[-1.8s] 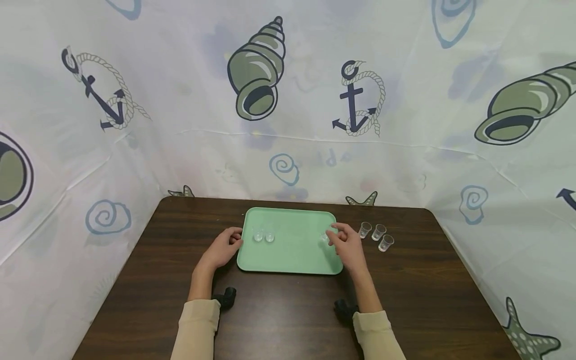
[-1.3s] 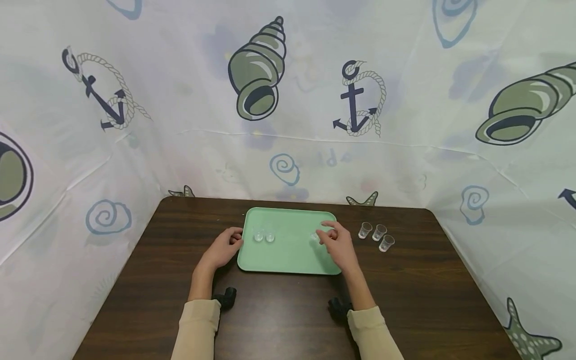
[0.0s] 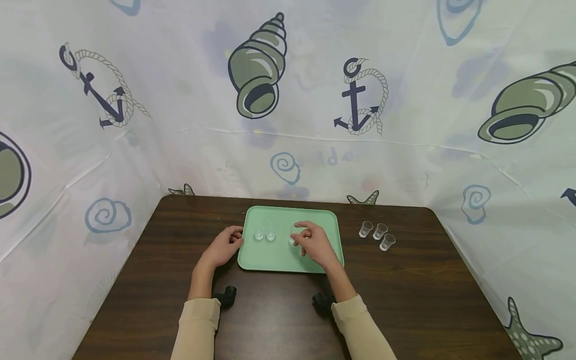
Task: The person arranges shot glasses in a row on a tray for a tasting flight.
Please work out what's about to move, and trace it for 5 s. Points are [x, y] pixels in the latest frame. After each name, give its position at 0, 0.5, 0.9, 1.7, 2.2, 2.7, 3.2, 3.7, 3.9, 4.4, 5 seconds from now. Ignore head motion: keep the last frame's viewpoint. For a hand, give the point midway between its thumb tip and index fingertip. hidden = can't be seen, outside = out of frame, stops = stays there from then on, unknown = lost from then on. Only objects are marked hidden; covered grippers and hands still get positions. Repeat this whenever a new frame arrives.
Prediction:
right hand: [285, 229] [280, 228] [278, 229] [275, 229] [274, 229] [274, 228] [274, 228] [283, 229] [289, 229] [301, 227] [316, 228]

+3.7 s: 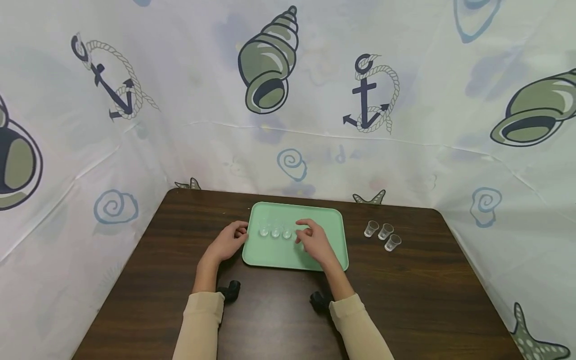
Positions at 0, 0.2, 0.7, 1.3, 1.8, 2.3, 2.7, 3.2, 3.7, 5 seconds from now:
right hand: [289, 226] [295, 226] [306, 224] [321, 226] [337, 225] [345, 224] [350, 224] [356, 222] [359, 220] [362, 225]

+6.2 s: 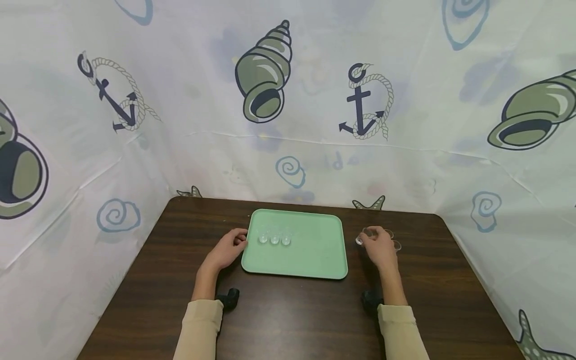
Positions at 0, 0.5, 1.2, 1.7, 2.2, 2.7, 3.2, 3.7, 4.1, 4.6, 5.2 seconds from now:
clear shot glass: [363, 237] [359, 236] [353, 234] [341, 231] [329, 232] [319, 240] [310, 241] [304, 241] [301, 240] stops
right hand: [357, 231] [353, 230] [347, 226] [333, 223] [320, 225] [309, 230] [300, 232] [294, 234] [291, 233] stops

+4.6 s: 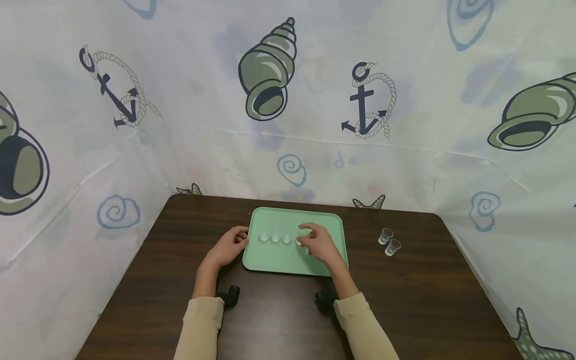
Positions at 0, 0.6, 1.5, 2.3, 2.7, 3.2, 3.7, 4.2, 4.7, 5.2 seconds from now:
right hand: [290, 232] [289, 231] [298, 234] [317, 233] [332, 231] [347, 232] [368, 231] [380, 237] stops

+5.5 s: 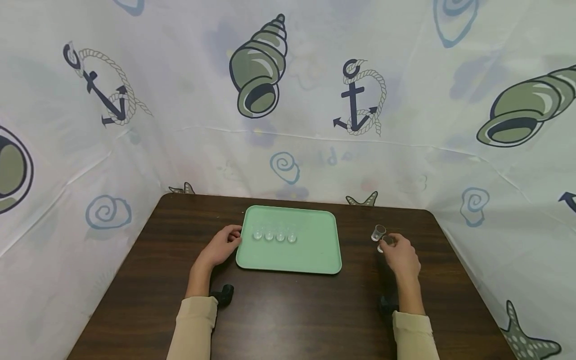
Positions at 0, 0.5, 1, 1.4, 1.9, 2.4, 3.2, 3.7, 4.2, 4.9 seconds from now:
clear shot glass: [385, 243] [385, 244] [385, 245] [385, 245] [383, 246] [380, 244] [365, 239] [355, 238] [343, 233] [329, 236]
right hand: [377, 238] [378, 239] [377, 240] [377, 241] [375, 241] [373, 239] [360, 234] [350, 232] [336, 229] [324, 231]

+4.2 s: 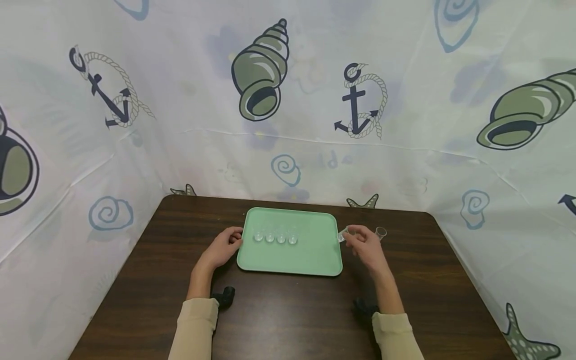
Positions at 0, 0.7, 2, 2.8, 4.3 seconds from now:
clear shot glass: [344, 235] [330, 238] [314, 241] [307, 241] [304, 240]
right hand: [337, 231] [325, 233] [305, 234] [298, 234] [295, 233]

